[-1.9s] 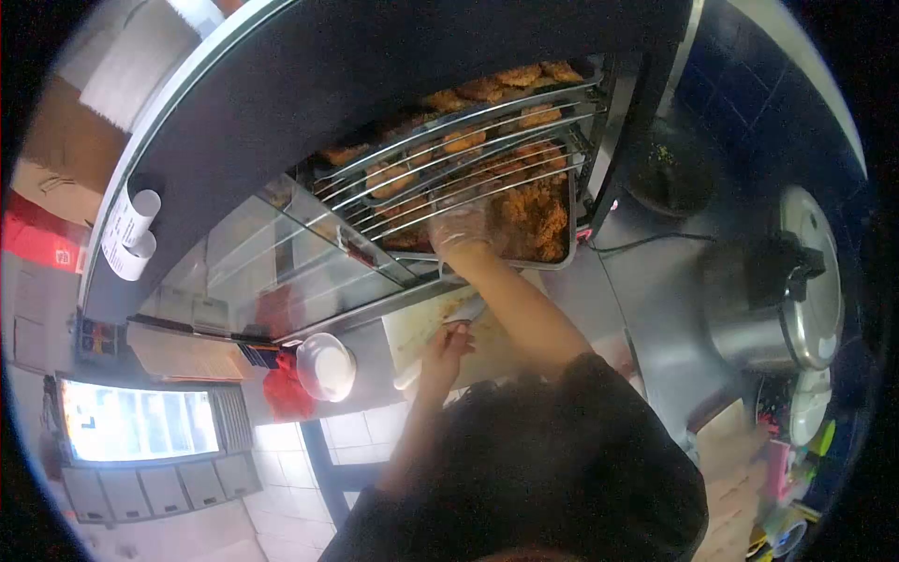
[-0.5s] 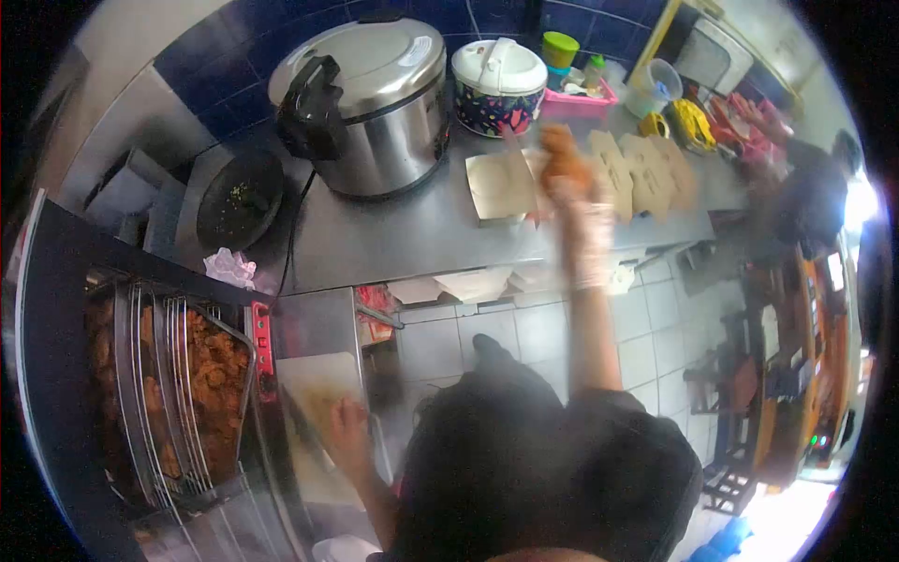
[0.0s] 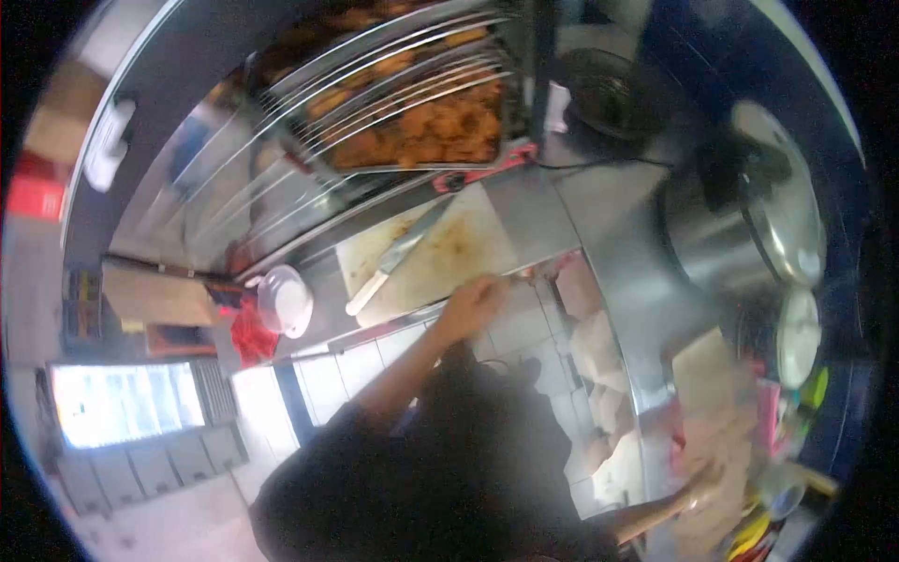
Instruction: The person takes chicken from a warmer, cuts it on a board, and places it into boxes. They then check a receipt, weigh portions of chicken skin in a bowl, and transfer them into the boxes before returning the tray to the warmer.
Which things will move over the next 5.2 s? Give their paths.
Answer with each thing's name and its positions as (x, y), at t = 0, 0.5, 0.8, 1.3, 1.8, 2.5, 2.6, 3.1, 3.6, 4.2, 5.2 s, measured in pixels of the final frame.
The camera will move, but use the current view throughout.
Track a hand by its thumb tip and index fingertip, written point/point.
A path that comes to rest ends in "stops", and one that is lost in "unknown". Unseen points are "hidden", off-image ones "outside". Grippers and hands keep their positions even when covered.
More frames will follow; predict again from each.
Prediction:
metal tray of fried chicken: (414, 129) (407, 136) (403, 158) (417, 163) (415, 148) (400, 159) (398, 153) (396, 157) (415, 139) (415, 128) (415, 128)
fried chicken piece: hidden hidden hidden hidden hidden hidden hidden (445, 113) (604, 247) (740, 433) (687, 421)
takeaway box with red lid: (702, 368) (702, 368) (702, 368) (702, 368) (702, 368) (702, 368) (702, 368) (702, 368) (702, 368) (702, 368) (717, 386)
brown paper takeaway box: hidden hidden hidden hidden hidden hidden hidden hidden hidden (731, 424) (701, 414)
left hand: (501, 284)/(503, 280) (427, 168)/(434, 171) (408, 198)/(414, 195) (406, 199)/(414, 197) (399, 190)/(408, 192) (394, 190)/(408, 192) (393, 190)/(407, 192) (396, 189)/(410, 188) (429, 174)/(435, 173) (546, 218)/(551, 221) (682, 367)/(689, 354)
right hand: (716, 456)/(722, 457) (520, 203)/(530, 185) (408, 136)/(423, 119) (448, 117)/(456, 110) (451, 123)/(463, 113) (449, 133)/(461, 125) (440, 126)/(455, 126) (445, 104)/(455, 107) (591, 281)/(625, 237) (731, 440)/(745, 437) (668, 426)/(666, 429)

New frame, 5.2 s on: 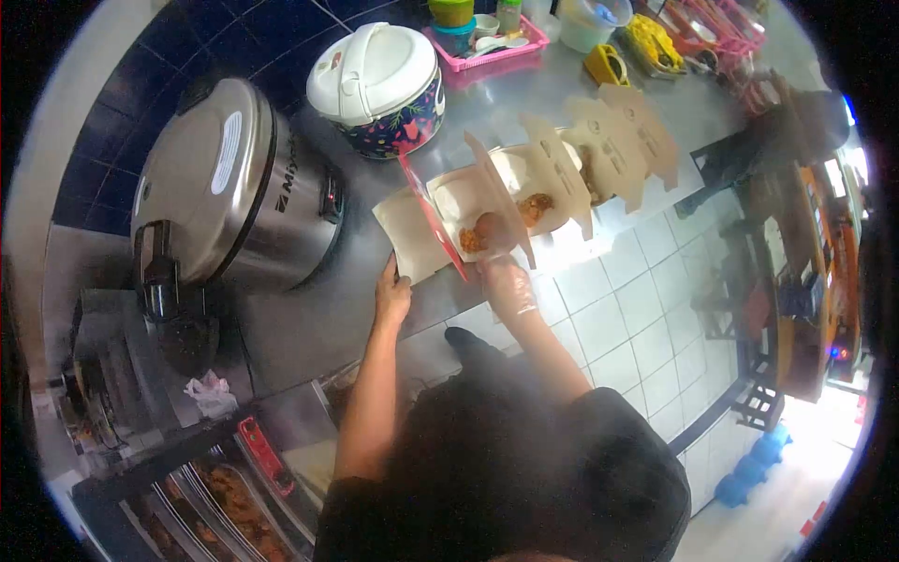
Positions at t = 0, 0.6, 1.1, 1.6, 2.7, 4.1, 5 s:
white-handled knife: (361, 520) (361, 520) (356, 516) (338, 504) stops
left hand: (410, 266)/(400, 249) (349, 377)/(335, 363) (378, 558)/(372, 560) (345, 539)/(343, 538) (348, 538)/(346, 533) (232, 392)/(230, 388) (157, 334)/(160, 338)
right hand: (486, 266)/(491, 265) (311, 330)/(312, 316) (224, 493)/(212, 487) (258, 517)/(265, 506) outside (167, 326)/(179, 311) (185, 304)/(174, 301)

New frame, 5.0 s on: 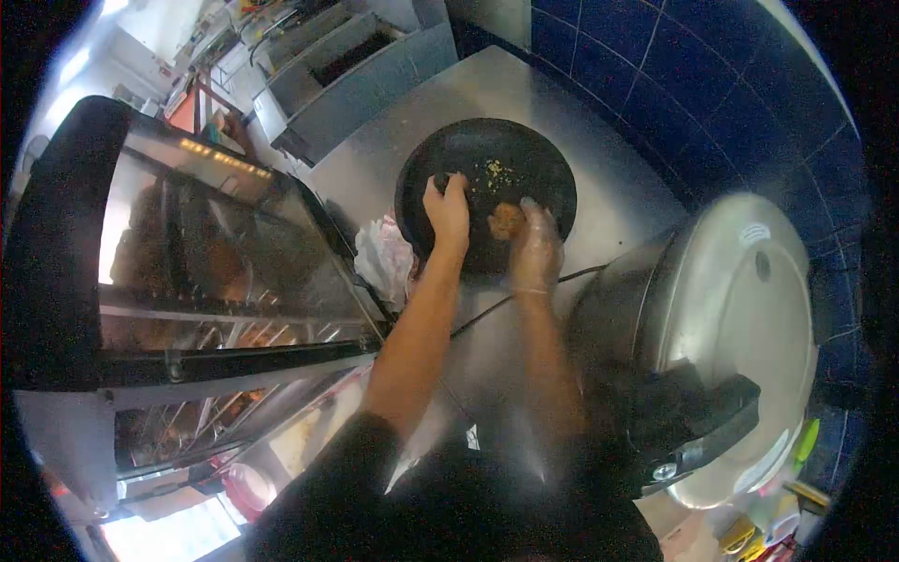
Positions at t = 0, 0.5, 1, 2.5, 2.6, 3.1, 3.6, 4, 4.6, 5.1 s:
fried chicken piece: (506, 221) (517, 225) hidden (501, 205) (502, 207) (510, 221) (560, 496) (616, 526) hidden hidden
black stone pestle: (442, 184) (505, 160) (519, 176) (459, 167) (459, 167) (459, 167) hidden hidden hidden hidden
left hand: (459, 167)/(452, 169) (523, 153)/(522, 170) (537, 171)/(537, 187) (458, 295)/(439, 266) (434, 394)/(422, 370) (327, 502)/(317, 486) (360, 523)/(362, 510) (397, 551)/(401, 538) (176, 548)/(171, 540) (100, 523)/(91, 511)
right hand: (531, 225)/(530, 201) (537, 209)/(547, 194) (542, 219)/(552, 203) (471, 234)/(491, 213) (479, 227)/(492, 211) (517, 198)/(509, 195) (575, 522)/(571, 512) (605, 547)/(606, 532) (322, 523)/(323, 512) (169, 558)/(172, 551)

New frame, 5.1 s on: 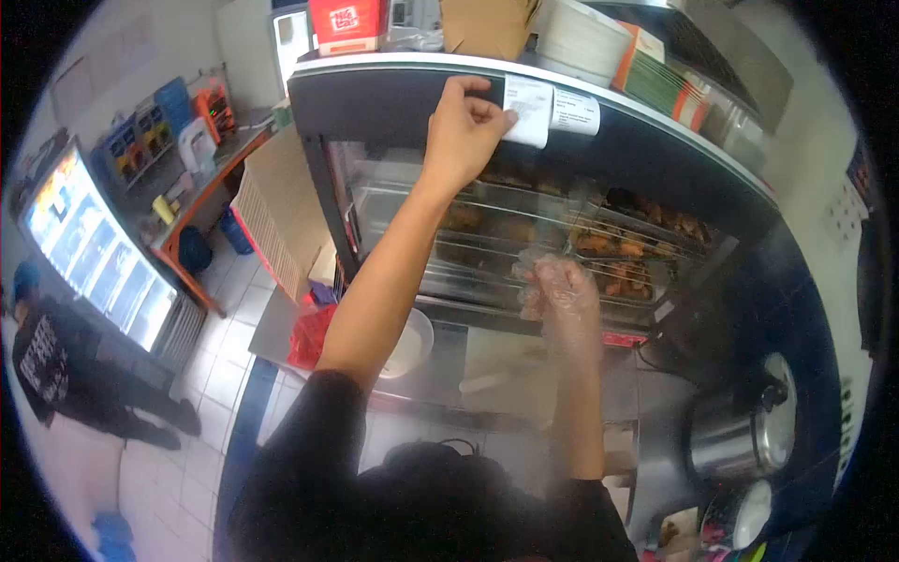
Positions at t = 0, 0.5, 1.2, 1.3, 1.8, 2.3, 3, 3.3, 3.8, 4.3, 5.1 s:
long receipt with black bands: (527, 112) (485, 279) (640, 449) (655, 485) outside outside outside outside outside outside outside
left hand: (513, 111)/(479, 85) (476, 256)/(471, 231) (641, 447)/(640, 453) (661, 485)/(658, 490) outside outside outside outside outside outside outside
right hand: (546, 264)/(535, 266) (507, 254)/(502, 260) (686, 433)/(678, 433) (700, 476)/(693, 474) outside outside outside outside outside outside unknown

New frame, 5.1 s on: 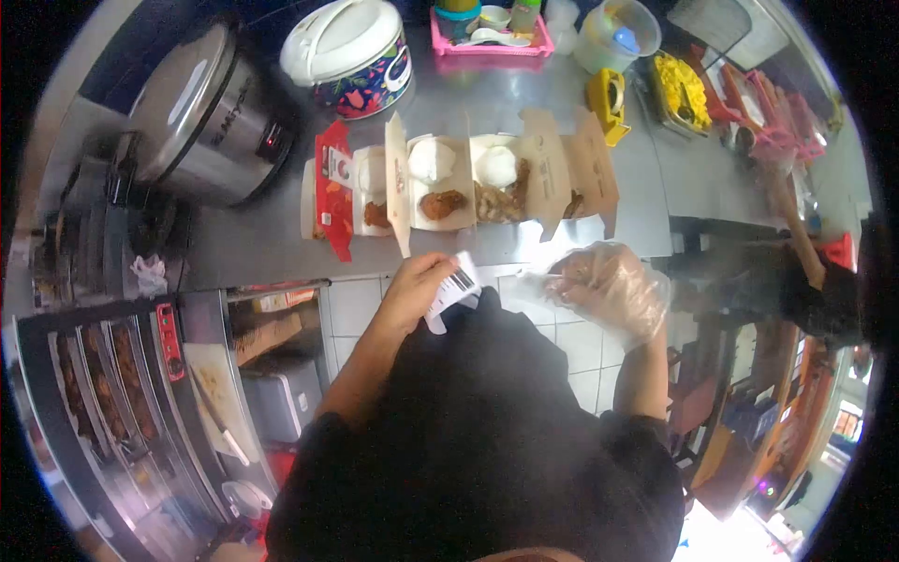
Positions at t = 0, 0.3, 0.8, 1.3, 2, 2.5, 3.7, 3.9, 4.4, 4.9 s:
long receipt with black bands: (455, 285) (452, 194) hidden hidden hidden hidden hidden hidden hidden hidden
short white order slip: (101, 527) (101, 527) (101, 527) (101, 527) (94, 522) (94, 409) (152, 259) (156, 251) (349, 183) hidden
left hand: (453, 256)/(460, 263) (443, 183)/(437, 178) (467, 162)/(460, 163) (342, 224)/(343, 225) unknown
right hand: (562, 282)/(560, 270) (629, 205)/(624, 204) (532, 121)/(531, 108) (392, 126)/(387, 105) (218, 181)/(228, 146) (224, 246)/(230, 208) (404, 208)/(424, 191) (425, 205)/(445, 187) (501, 220)/(517, 212) (523, 207)/(529, 201)

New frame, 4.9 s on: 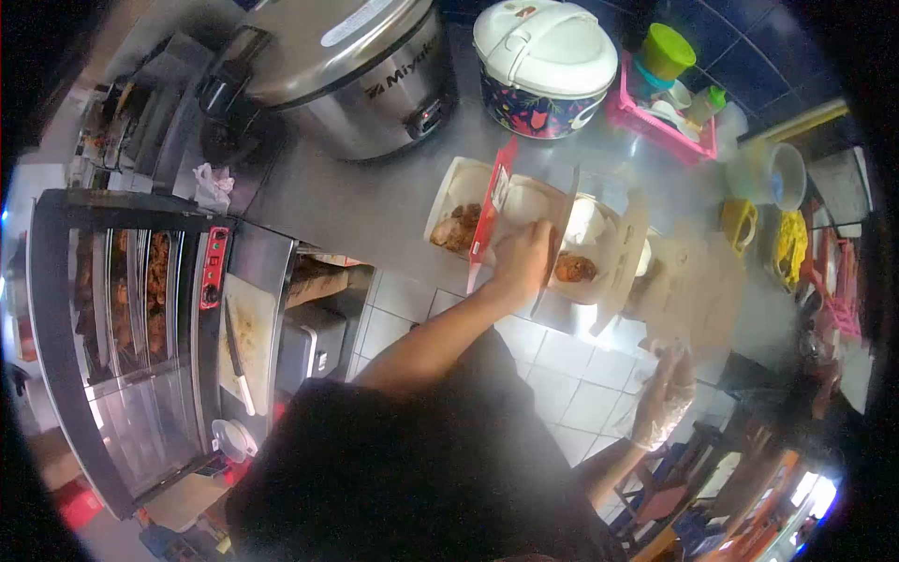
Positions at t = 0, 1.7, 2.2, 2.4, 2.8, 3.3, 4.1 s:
green and orange takeaway box: hidden hidden hidden (56, 438) (101, 475) (190, 457) (161, 448)
sliding glass warmer door: (148, 414) (148, 414) (148, 414) (148, 414) (148, 414) (136, 415) (119, 369)
right hand: (668, 348)/(670, 338) (143, 419)/(135, 402) unknown

